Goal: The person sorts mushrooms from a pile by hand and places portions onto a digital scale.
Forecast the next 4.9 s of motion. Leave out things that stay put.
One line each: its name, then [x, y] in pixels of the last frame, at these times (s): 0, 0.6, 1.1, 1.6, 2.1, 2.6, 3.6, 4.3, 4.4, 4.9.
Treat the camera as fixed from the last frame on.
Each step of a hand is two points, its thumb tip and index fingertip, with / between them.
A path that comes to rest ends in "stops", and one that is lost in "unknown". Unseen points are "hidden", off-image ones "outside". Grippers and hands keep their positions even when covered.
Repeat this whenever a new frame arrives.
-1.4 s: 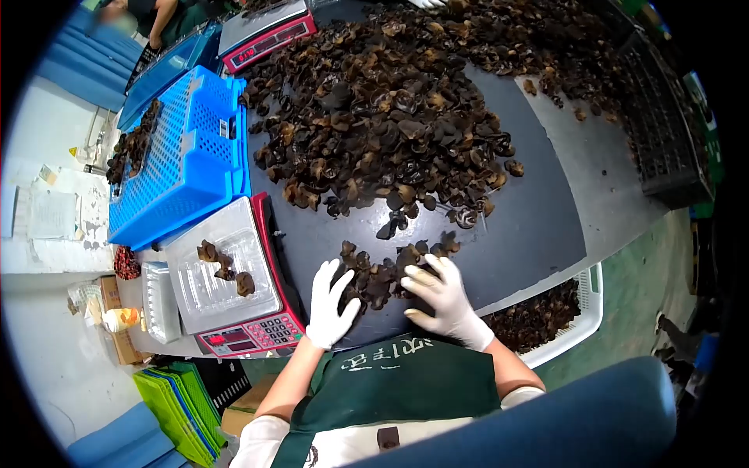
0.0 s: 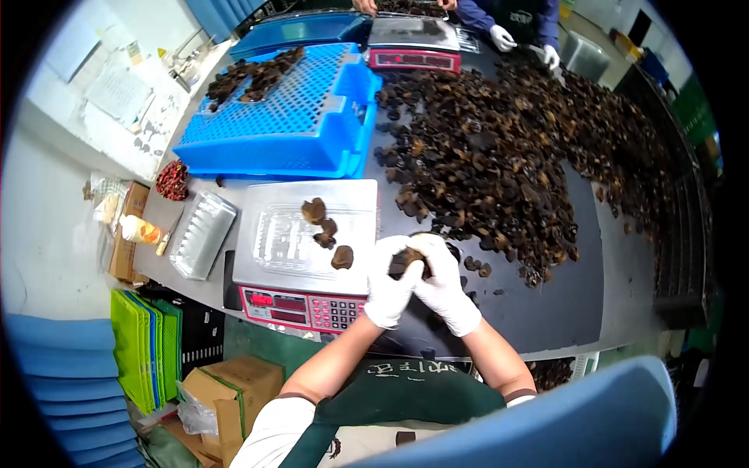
handful of dark mushrooms: [406, 262] [302, 231] [302, 240] [315, 242] [315, 242] [315, 242] [315, 244] [302, 241] stops
small dark mushroom piece: hidden hidden hidden hidden hidden hidden hidden [444, 284] [445, 281] [324, 237]
left hand: [417, 264]/[406, 245] [293, 256]/[285, 211] [305, 264]/[298, 219] [307, 288]/[293, 249] [429, 366]/[444, 359] [452, 264]/[463, 246] [271, 247]/[266, 225] [227, 258]/[221, 242] [235, 257]/[228, 240] [281, 269]/[260, 231]
right hand: [407, 268]/[405, 242] [315, 250]/[312, 209] [301, 250]/[305, 218] [452, 277]/[463, 258] [436, 307]/[438, 293] [472, 263]/[478, 249] [276, 255]/[267, 228] [445, 290]/[445, 275] [444, 285]/[442, 273] [325, 275]/[318, 244]

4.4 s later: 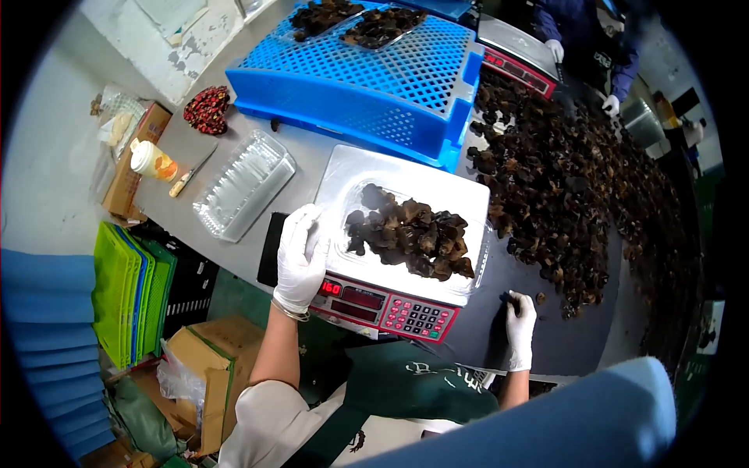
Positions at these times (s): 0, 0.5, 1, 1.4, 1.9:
small dark mushroom piece: [513, 301] [457, 244] hidden hidden hidden
left hand: [324, 237]/[319, 213] [381, 263]/[370, 213] [336, 248]/[319, 213] [329, 243]/[317, 209] [332, 234]/[328, 212]
right hand: [510, 304]/[512, 293] [445, 285]/[454, 252] [514, 244]/[516, 234] [477, 254]/[483, 225] [482, 277]/[490, 256]

